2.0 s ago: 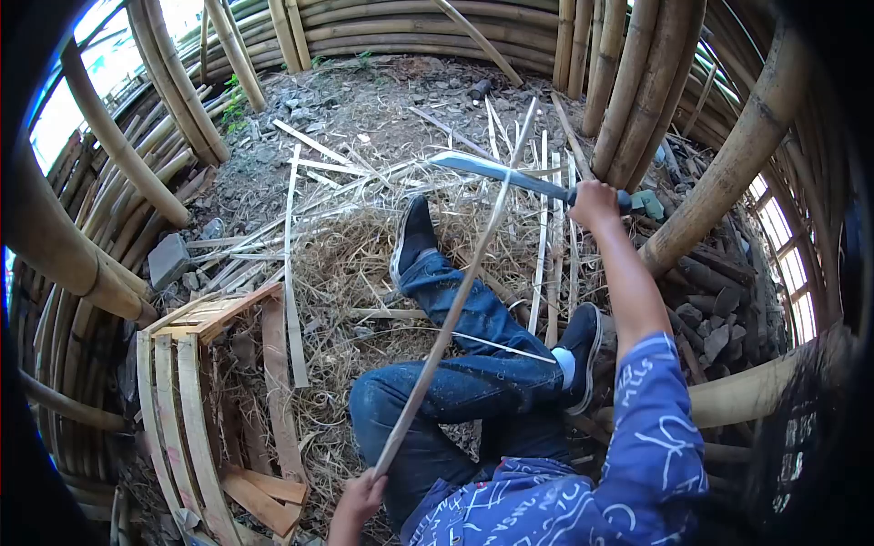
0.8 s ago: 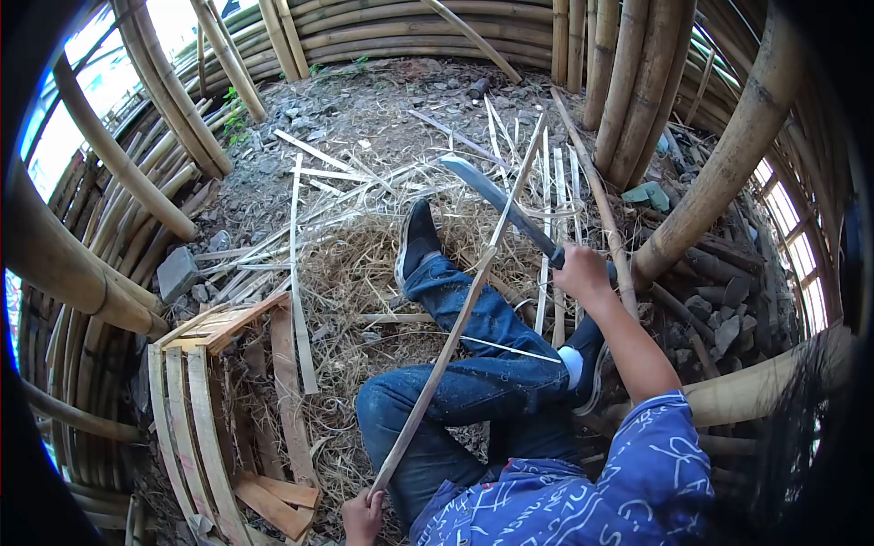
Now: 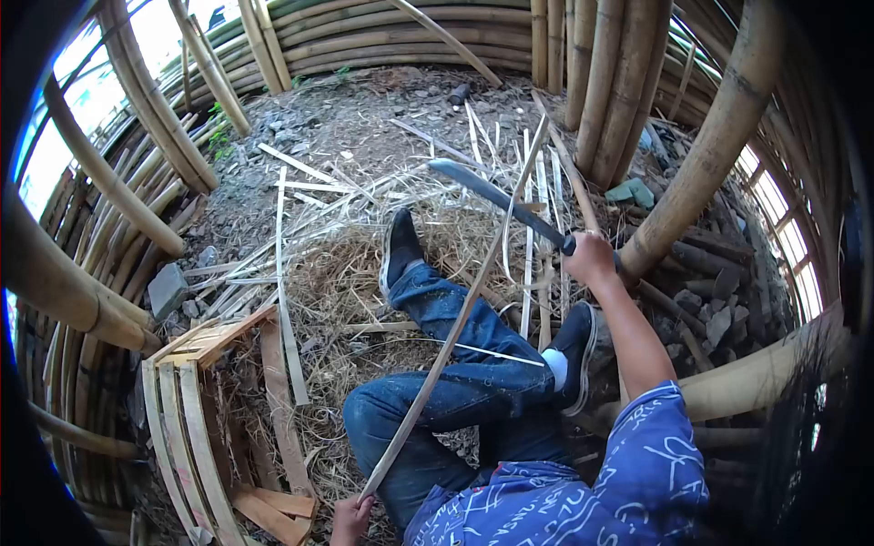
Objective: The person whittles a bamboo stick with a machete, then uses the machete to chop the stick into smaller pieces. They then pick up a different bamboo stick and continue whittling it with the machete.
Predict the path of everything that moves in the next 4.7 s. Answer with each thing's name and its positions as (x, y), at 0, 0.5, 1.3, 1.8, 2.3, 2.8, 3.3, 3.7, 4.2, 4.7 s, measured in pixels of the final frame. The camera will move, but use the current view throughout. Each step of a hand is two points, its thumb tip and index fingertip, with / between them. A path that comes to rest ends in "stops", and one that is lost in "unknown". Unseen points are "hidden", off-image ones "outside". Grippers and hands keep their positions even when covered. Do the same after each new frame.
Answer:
machete: (516, 209) (502, 222) (513, 203) (493, 255) (529, 206) (533, 205) (553, 195) (552, 194) (502, 254) (560, 181)
long split bamboo stick: (464, 311) (457, 315) (461, 304) (456, 306) (465, 312) (469, 310) (479, 315) (477, 305) (472, 302) (485, 304)
right hand: (568, 251)/(573, 244) (537, 278)/(545, 275) (564, 251)/(569, 247) (544, 286)/(550, 278) (576, 240)/(583, 235) (550, 263)/(554, 268) (590, 227)/(597, 224) (566, 245)/(569, 248) (565, 267)/(568, 260) (571, 232)/(572, 234)

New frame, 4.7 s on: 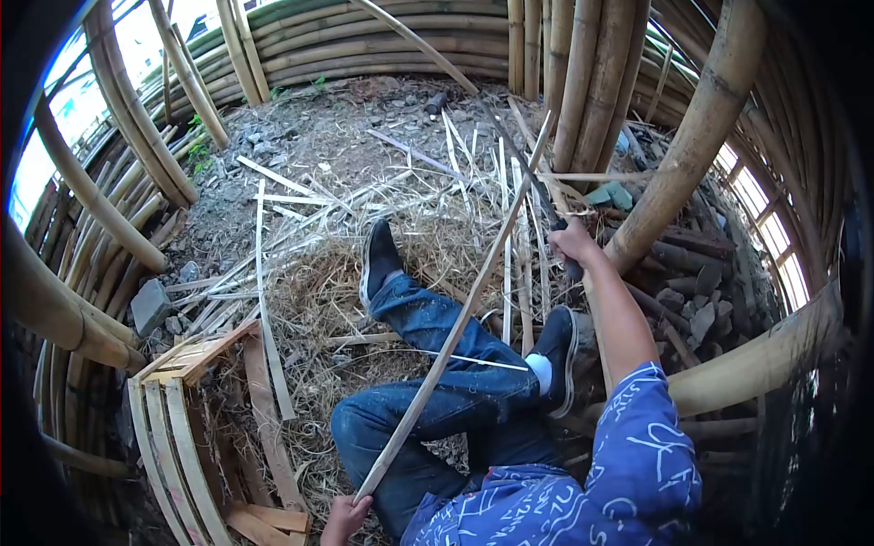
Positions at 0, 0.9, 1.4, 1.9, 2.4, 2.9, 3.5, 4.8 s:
machete: (537, 187) (547, 189) (515, 201) (538, 174) (544, 179) (510, 268) (387, 373) (386, 365)
long split bamboo stick: (466, 313) (465, 305) (461, 299) (461, 304) (469, 301) (435, 302) (393, 325) (390, 314)
left hand: (370, 496)/(364, 509) (371, 493)/(367, 506) (370, 492)/(368, 507) (374, 490)/(368, 505) (374, 490)/(369, 505) (372, 488)/(370, 503) (382, 487)/(383, 499) (390, 483)/(380, 488)
right hand: (550, 237)/(550, 239) (565, 225)/(571, 225) (547, 246)/(553, 243) (579, 207)/(586, 202) (559, 236)/(565, 236) (505, 333)/(509, 339) (451, 381)/(457, 374) (442, 381)/(444, 364)

